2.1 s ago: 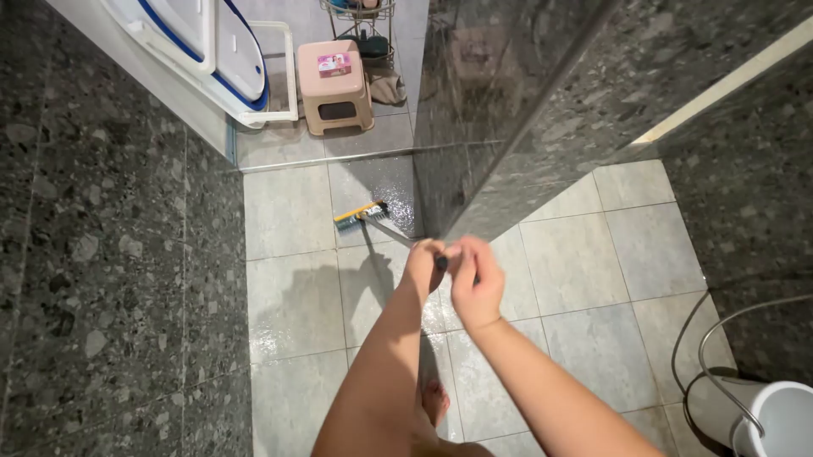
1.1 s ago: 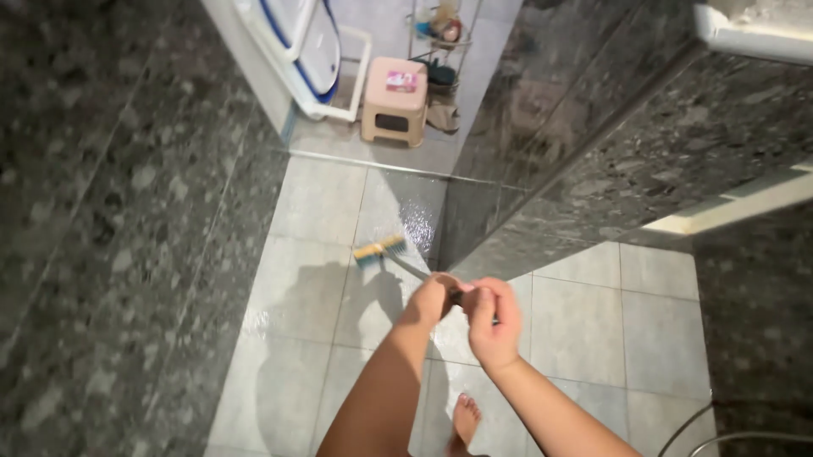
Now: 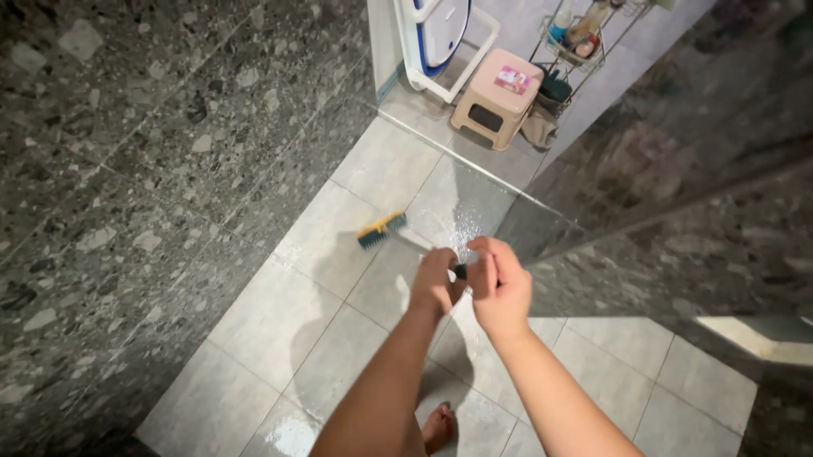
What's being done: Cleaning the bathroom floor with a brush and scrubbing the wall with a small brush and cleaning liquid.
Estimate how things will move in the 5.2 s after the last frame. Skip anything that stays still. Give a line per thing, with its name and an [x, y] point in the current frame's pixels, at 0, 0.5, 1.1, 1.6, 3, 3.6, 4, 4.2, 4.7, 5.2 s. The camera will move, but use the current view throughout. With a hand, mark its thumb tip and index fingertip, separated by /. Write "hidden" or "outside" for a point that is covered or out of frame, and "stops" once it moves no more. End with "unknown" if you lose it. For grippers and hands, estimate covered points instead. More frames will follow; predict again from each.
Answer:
long-handled yellow and green floor brush: [417, 245] [353, 190] [351, 184] [359, 181] [399, 283] [348, 319] [312, 301] [337, 290] [315, 259] [366, 255]
left hand: [462, 284]/[455, 263] [394, 233]/[393, 213] [403, 211]/[398, 207] [414, 218]/[404, 198] [449, 281]/[443, 282] [397, 319]/[385, 312] [382, 323]/[369, 293] [388, 288]/[382, 274] [365, 281]/[362, 255] [412, 257]/[410, 242]
right hand: [483, 254]/[474, 246] [400, 211]/[395, 203] [395, 179]/[387, 178] [415, 178]/[408, 172] [481, 240]/[473, 236] [408, 341]/[397, 334] [369, 316]/[359, 305] [366, 270]/[356, 260] [357, 271]/[351, 261] [384, 216]/[377, 208]

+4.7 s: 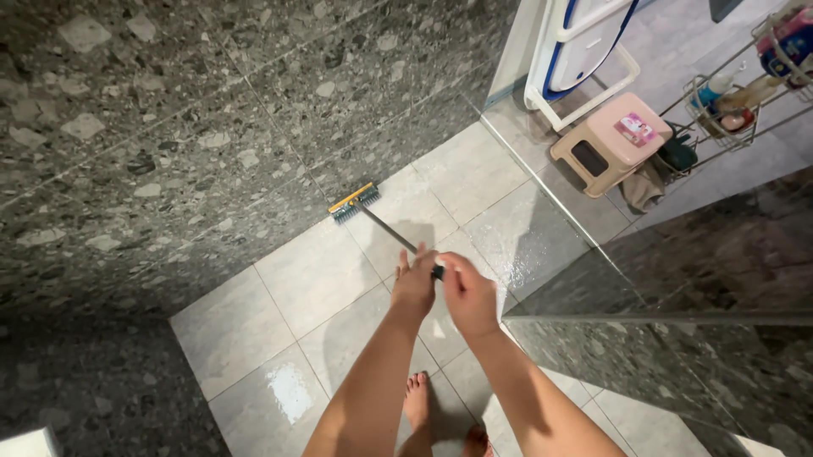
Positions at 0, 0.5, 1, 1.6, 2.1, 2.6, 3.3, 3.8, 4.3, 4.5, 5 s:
long-handled yellow and green floor brush: [396, 236] [463, 254] [454, 238] [423, 203] [440, 205] [471, 211] [465, 184] [487, 278] [458, 427] [438, 418] [335, 303]
left hand: [427, 275]/[433, 249] [498, 273]/[502, 257] [477, 256]/[485, 248] [443, 251]/[449, 224] [469, 251]/[474, 234] [509, 245]/[514, 222] [487, 248]/[491, 211] [539, 313]/[538, 294] [524, 403]/[506, 419] [495, 412]/[491, 417] [393, 347]/[382, 316]
right hand: [443, 265]/[441, 254] [514, 225]/[508, 213] [523, 228]/[523, 220] [462, 223]/[463, 216] [487, 230]/[488, 226] [543, 195]/[537, 192] [514, 210]/[515, 206] [589, 277]/[581, 274] [553, 427]/[546, 415] [500, 454]/[499, 437] [380, 337]/[384, 330]

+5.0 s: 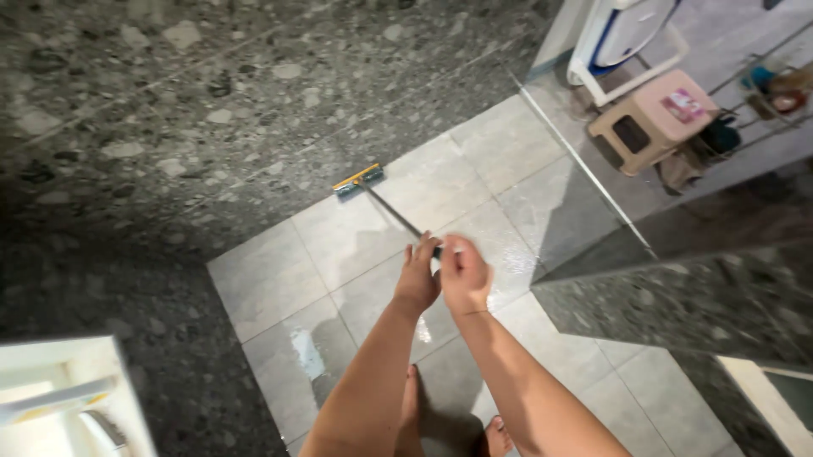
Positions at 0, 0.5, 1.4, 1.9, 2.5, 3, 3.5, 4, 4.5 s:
long-handled yellow and green floor brush: [400, 218] [373, 217] [328, 225] [320, 243] [371, 380] [331, 384] [241, 307] [261, 318] [312, 316]
left hand: [445, 269]/[437, 240] [432, 249]/[428, 247] [396, 248]/[387, 255] [389, 267]/[386, 267] [451, 373]/[444, 369] [408, 381]/[405, 392] [307, 304]/[301, 294] [338, 325]/[334, 312] [393, 330]/[390, 332]
right hand: [446, 241]/[449, 237] [421, 225]/[421, 219] [366, 222]/[368, 219] [362, 257]/[364, 253] [428, 373]/[428, 366] [374, 419]/[375, 408] [244, 326]/[248, 320] [283, 326]/[287, 321] [348, 337]/[350, 331]

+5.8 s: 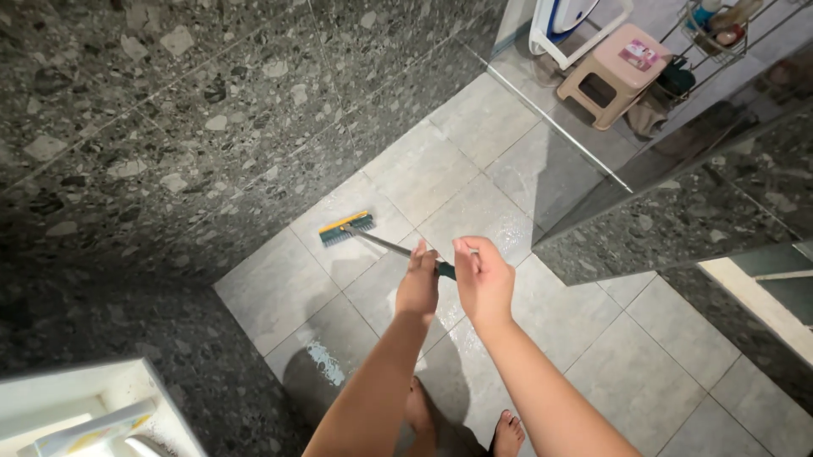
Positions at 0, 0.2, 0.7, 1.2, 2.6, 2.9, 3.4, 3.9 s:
long-handled yellow and green floor brush: [396, 249] [414, 246] [423, 228] [401, 229] [408, 331] [376, 325] [272, 281] [218, 283]
left hand: [435, 268]/[436, 255] [451, 257]/[447, 251] [446, 255]/[446, 243] [436, 257]/[437, 247] [451, 316]/[443, 310] [423, 298]/[413, 302] [331, 263]/[321, 266] [290, 279]/[286, 281]
right hand: [458, 246]/[461, 246] [480, 222]/[478, 225] [456, 248]/[460, 247] [454, 224]/[450, 227] [481, 327]/[470, 336] [427, 315]/[430, 328] [300, 271]/[305, 278] [248, 306]/[250, 310]

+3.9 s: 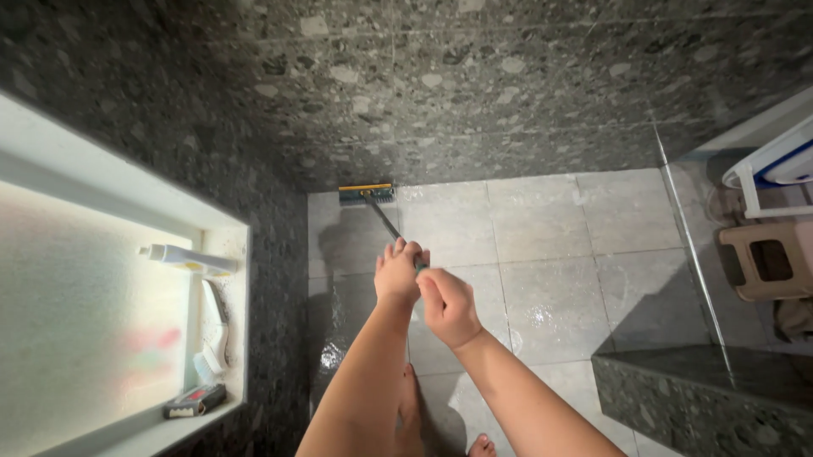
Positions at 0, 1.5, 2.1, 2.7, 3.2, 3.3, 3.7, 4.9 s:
long-handled yellow and green floor brush: [391, 228] [382, 385] outside [332, 406] [330, 414] [338, 406] [389, 450] outside
left hand: [429, 261]/[422, 259] [436, 372]/[425, 365] [407, 442]/[402, 450] [388, 447]/[383, 421] [388, 429]/[385, 421] [403, 427]/[396, 417] [435, 429]/[439, 436] outside
right hand: [427, 277]/[424, 281] [445, 425]/[438, 434] outside outside outside outside outside outside

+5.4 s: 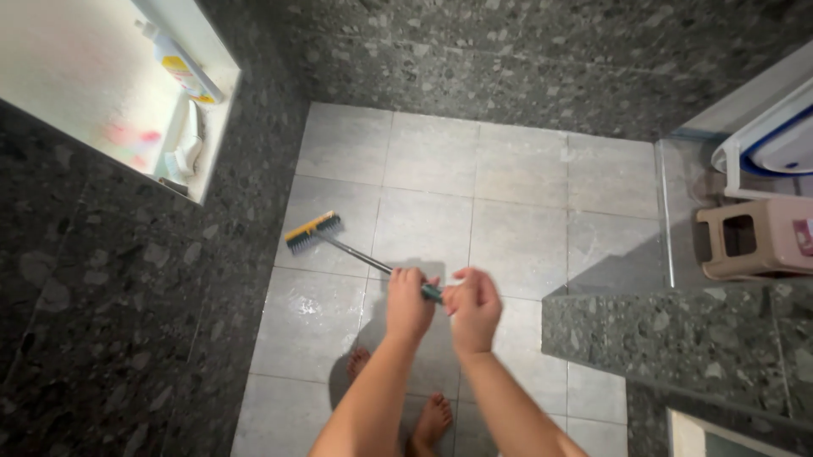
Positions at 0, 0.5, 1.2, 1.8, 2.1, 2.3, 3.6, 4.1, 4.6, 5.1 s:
long-handled yellow and green floor brush: [377, 264] [390, 289] [361, 252] [324, 240] [378, 235] [389, 232] [343, 186] [416, 238] [494, 316] [493, 213]
left hand: [437, 283]/[424, 283] [441, 287]/[446, 282] [419, 247]/[419, 250] [374, 256]/[375, 258] [428, 243]/[433, 244] [437, 245]/[440, 247] [390, 230]/[381, 212] [464, 284]/[452, 283] [515, 387]/[515, 374] [493, 277]/[494, 261]
right hand: [470, 272]/[456, 279] [502, 245]/[494, 247] [443, 212]/[431, 250] [406, 237]/[388, 264] [474, 212]/[446, 243] [487, 215]/[463, 244] [401, 208]/[389, 226] [528, 267]/[494, 283] [577, 397]/[532, 394] [509, 277]/[493, 284]

